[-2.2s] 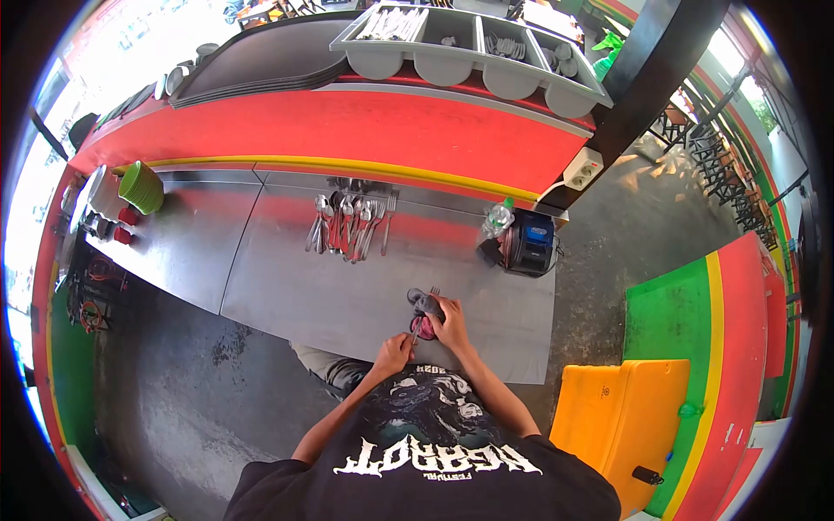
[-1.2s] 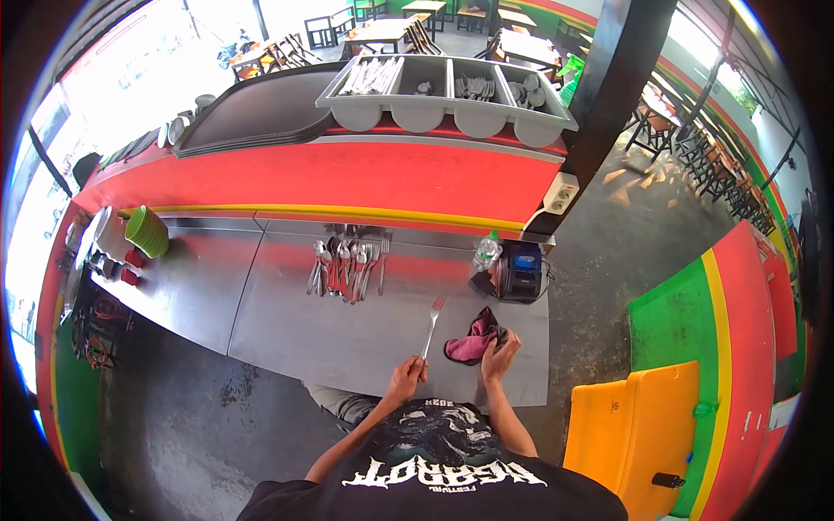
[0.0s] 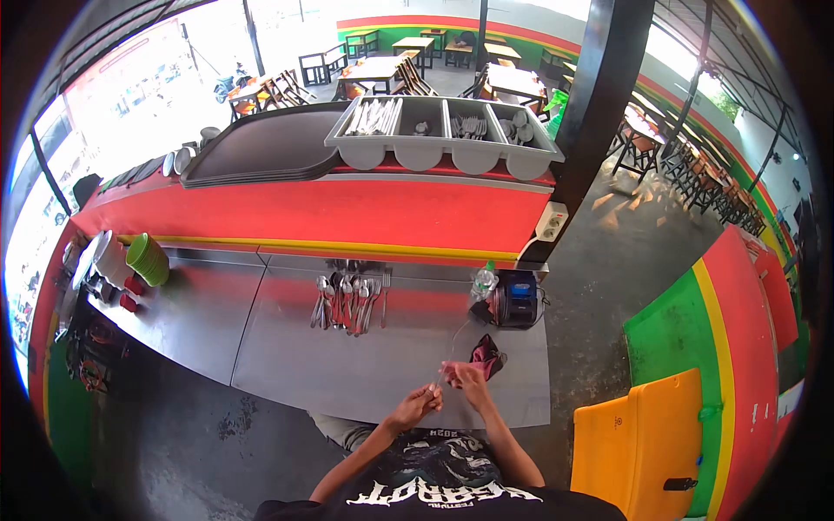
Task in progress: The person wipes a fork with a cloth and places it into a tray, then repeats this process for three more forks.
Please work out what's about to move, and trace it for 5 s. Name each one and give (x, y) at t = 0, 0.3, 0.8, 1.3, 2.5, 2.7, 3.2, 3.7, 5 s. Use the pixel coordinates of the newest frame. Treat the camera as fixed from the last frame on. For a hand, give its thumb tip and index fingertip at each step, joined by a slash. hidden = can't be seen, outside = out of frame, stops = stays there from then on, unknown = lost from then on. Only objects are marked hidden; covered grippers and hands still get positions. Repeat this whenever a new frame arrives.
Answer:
pink and gray cloth: (486, 356) (486, 356) (486, 356) (486, 356) (482, 370) (483, 370) (480, 370) (434, 379) (446, 350)
metal fork: (451, 354) (452, 342) (479, 160) (477, 110) hidden hidden hidden hidden hidden
metal fork: (384, 301) (384, 301) hidden hidden (386, 299) (391, 304) (411, 356) (425, 377) (424, 379)
left hand: (432, 388)/(436, 398) (436, 372)/(434, 382) (470, 195)/(474, 210) (478, 134)/(472, 129) (384, 324)/(376, 323) (385, 331)/(377, 330) (409, 381)/(408, 391) (423, 400)/(421, 408) (416, 397)/(415, 411)
right hand: (456, 366)/(447, 364) (447, 355)/(436, 354) (475, 182)/(469, 182) (481, 125)/(488, 127) (472, 378)/(476, 365) (472, 379)/(478, 364) (481, 374)/(494, 361) (439, 376)/(442, 371) (467, 340)/(468, 340)

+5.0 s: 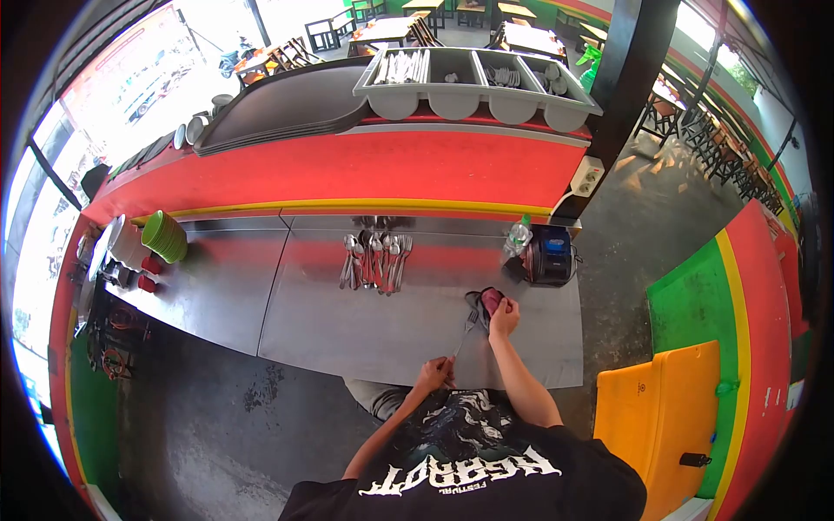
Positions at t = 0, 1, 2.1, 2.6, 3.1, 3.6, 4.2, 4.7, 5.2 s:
pink and gray cloth: (483, 307) (435, 337) (472, 318) (460, 327) (442, 324) (471, 303) (445, 315) (486, 310) (492, 310)
metal fork: (463, 337) (441, 339) (445, 329) (441, 340) (431, 349) (441, 333) (437, 341) (447, 329) (448, 304)
left hand: (453, 356)/(451, 372) (430, 357)/(425, 362) (430, 350)/(426, 352) (431, 353)/(426, 356) (424, 349)/(420, 358) (425, 349)/(423, 359) (427, 346)/(426, 358) (427, 343)/(427, 357) (444, 328)/(446, 339)
right hand: (503, 297)/(504, 297) (438, 337)/(440, 332) (480, 315)/(487, 312) (459, 321)/(465, 319) (443, 331)/(446, 327) (473, 296)/(480, 296) (448, 312)/(454, 308) (496, 304)/(505, 301) (465, 314)/(461, 310)

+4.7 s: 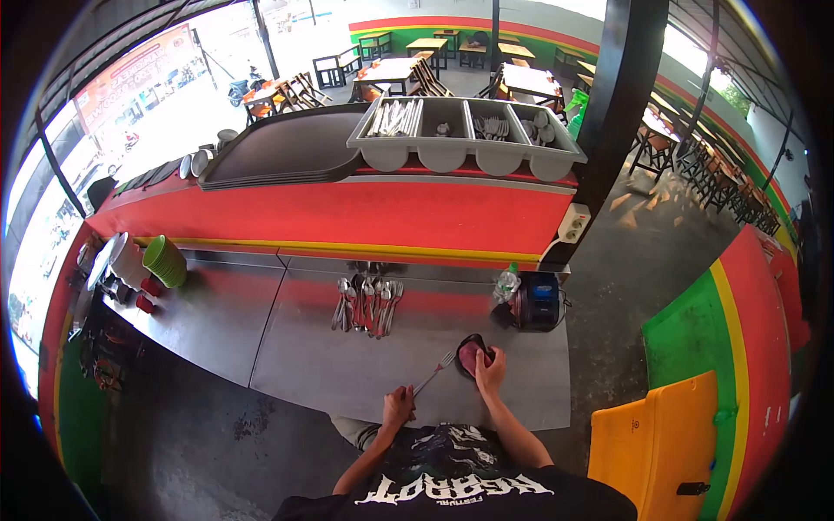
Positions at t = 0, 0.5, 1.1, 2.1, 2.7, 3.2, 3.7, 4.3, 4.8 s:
metal fork: (433, 374) (434, 350) (486, 216) hidden hidden hidden hidden hidden hidden
left hand: (412, 387)/(413, 399) (429, 373)/(431, 383) (480, 259)/(475, 272) (428, 304)/(421, 304) (387, 331)/(382, 330) stops
right hand: (481, 350)/(491, 348) (449, 360)/(446, 356) (487, 251)/(485, 247) (453, 351)/(454, 336) (458, 388)/(457, 379) stops

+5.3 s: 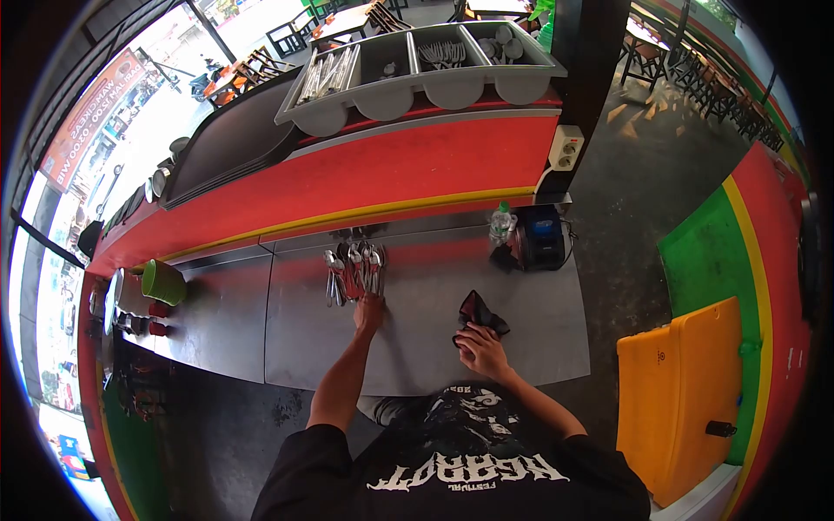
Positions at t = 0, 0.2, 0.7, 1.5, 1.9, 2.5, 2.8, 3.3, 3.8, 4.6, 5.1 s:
pink and gray cloth: (478, 315) (478, 315) (478, 315) (478, 315) (472, 317) (471, 317) (472, 316) (472, 317) (471, 314) (493, 266) (483, 316)
metal fork: (382, 272) (382, 276) (383, 277) (420, 292) (453, 304) (450, 290) (452, 288) (450, 288) (445, 289) (460, 331) (444, 322)
left hand: (382, 299)/(374, 297) (378, 298)/(368, 291) (379, 301)/(378, 292) (409, 311)/(411, 311) (446, 340)/(448, 336) (449, 349)/(447, 342) (448, 350)/(448, 342) (447, 350)/(447, 342) (446, 345)/(445, 339) (451, 365)/(451, 362) (440, 356)/(440, 353)
right hand: (463, 352)/(461, 342) (463, 352)/(460, 342) (463, 351)/(460, 342) (467, 349)/(465, 334) (469, 342)/(472, 323) (469, 341)/(473, 323) (469, 341)/(473, 323) (469, 341)/(473, 323) (478, 327)/(482, 314) (498, 266)/(498, 253) (496, 304)/(496, 296)

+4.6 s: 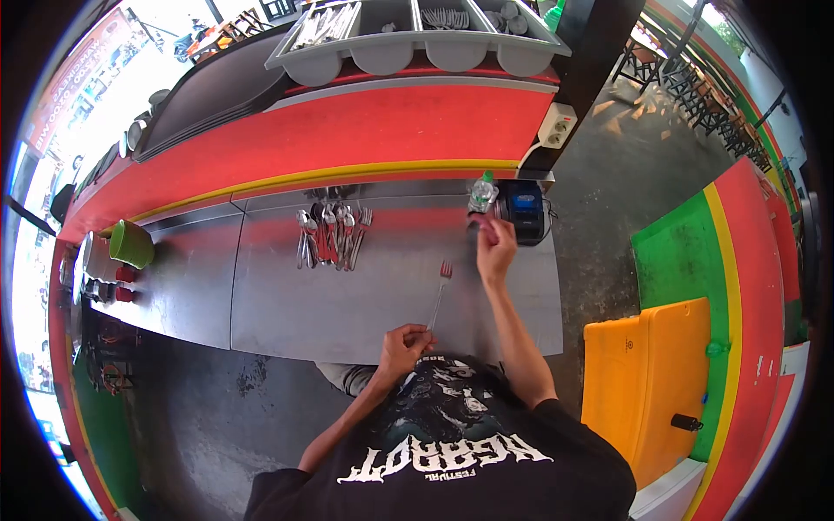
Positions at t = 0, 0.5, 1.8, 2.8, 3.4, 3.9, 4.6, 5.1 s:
pink and gray cloth: (482, 227) (474, 276) (480, 277) (479, 278) (500, 276) (502, 275) (604, 291) (458, 298)
metal fork: (438, 297) (421, 287) (418, 291) (415, 293) (414, 308) stops
left hand: (427, 332)/(427, 329) (416, 322)/(415, 319) (410, 317)/(411, 314) (408, 320)/(410, 317) (411, 332)/(408, 324) stops
right hand: (480, 232)/(482, 219) (478, 270)/(479, 262) (467, 294)/(479, 273) (477, 288)/(485, 275) (521, 281)/(517, 274) (526, 279)/(520, 272) (583, 286)/(596, 283) (464, 307)/(464, 296)

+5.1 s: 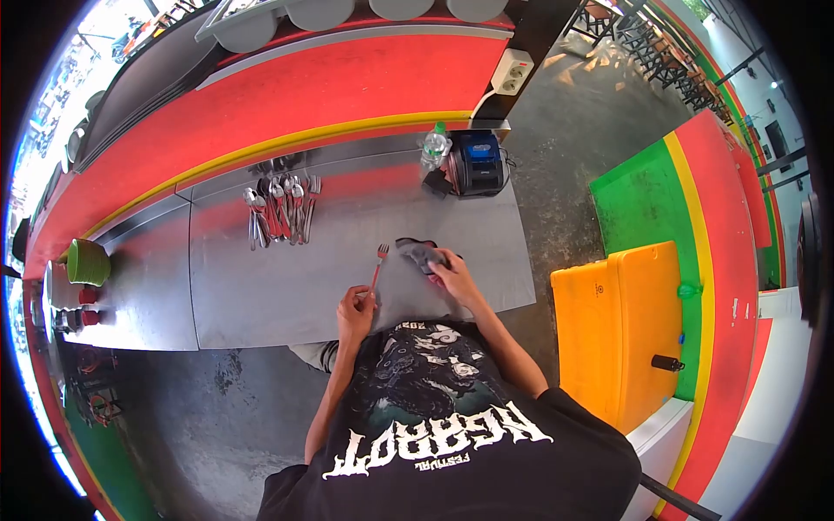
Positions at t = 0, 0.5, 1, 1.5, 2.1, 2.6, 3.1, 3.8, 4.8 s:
pink and gray cloth: (421, 257) (450, 261) (456, 262) (453, 262) (455, 251) (415, 252) (399, 268) (398, 263) (392, 285)
metal fork: (377, 271) (375, 271) (373, 272) (373, 274) (374, 279) (385, 283) (388, 288) (388, 292) (389, 307)
left hand: (372, 295)/(368, 290) (374, 296)/(366, 290) (371, 297)/(362, 287) (365, 293)/(360, 285) (367, 296)/(367, 296) (377, 296)/(382, 301) (383, 299)/(391, 301) (385, 289)/(392, 292) (387, 298)/(392, 312)
right hand: (428, 266)/(427, 254) (477, 253)/(455, 241) (479, 263)/(470, 250) (475, 260)/(463, 243) (486, 246)/(472, 235) (418, 274)/(418, 255) (421, 270)/(416, 256) (411, 286)/(413, 271) (403, 291)/(400, 275)

